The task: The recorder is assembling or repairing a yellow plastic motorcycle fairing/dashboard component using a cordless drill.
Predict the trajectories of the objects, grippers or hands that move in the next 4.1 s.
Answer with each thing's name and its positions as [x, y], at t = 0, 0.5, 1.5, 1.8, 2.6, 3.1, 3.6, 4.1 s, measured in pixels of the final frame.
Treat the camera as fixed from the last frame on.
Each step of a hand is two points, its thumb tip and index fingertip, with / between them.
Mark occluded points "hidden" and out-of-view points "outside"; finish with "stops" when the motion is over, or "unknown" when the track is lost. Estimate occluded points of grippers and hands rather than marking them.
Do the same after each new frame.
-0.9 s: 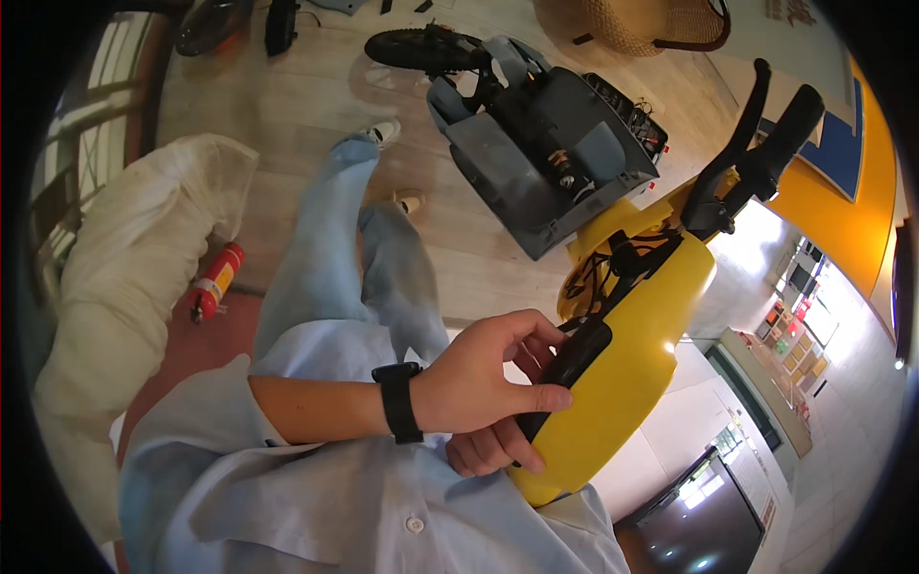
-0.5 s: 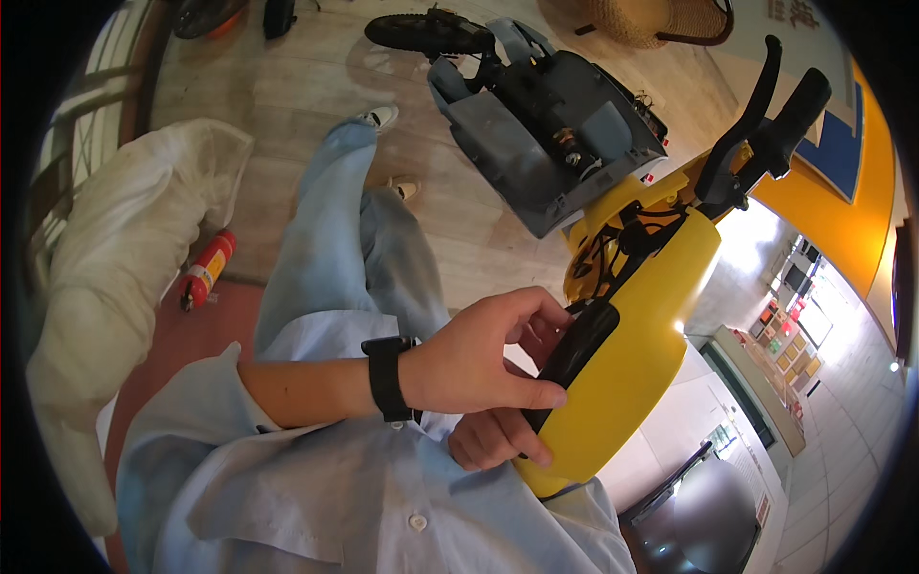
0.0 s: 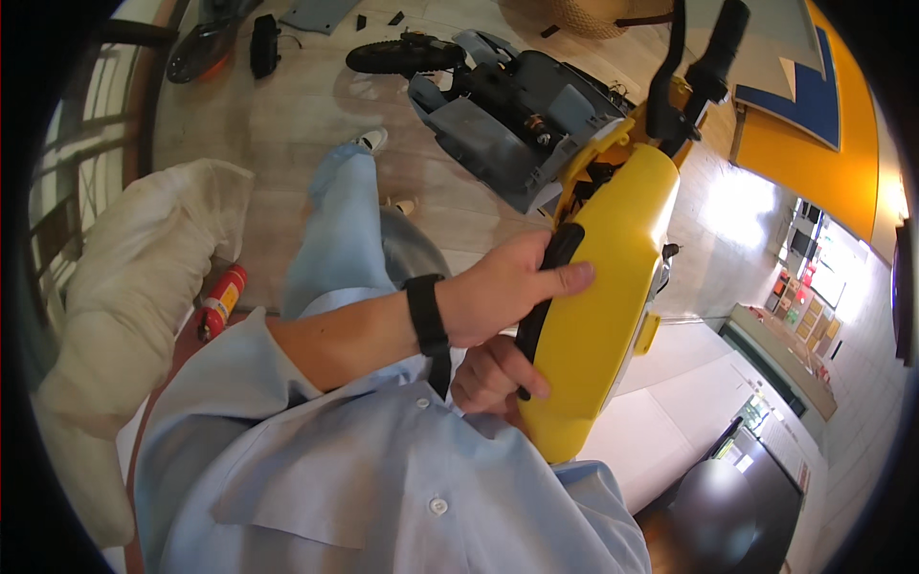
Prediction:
yellow plastic dashboard fairing: [599, 298] [601, 316] [597, 288] [575, 291] [468, 238] [457, 224] [448, 229] [450, 235]
left hand: [595, 269]/[599, 262] [628, 245]/[634, 253] [594, 239]/[602, 240] [544, 204]/[565, 234] [533, 181]/[548, 221] [505, 171]/[512, 210] [495, 195]/[492, 228] [529, 136]/[502, 164]
right hand: [586, 348]/[552, 386] [524, 331]/[507, 313] [512, 347]/[524, 326] [455, 323]/[484, 302] [505, 317]/[505, 326] [507, 305]/[510, 308] [516, 264]/[520, 270] [506, 257]/[508, 270]

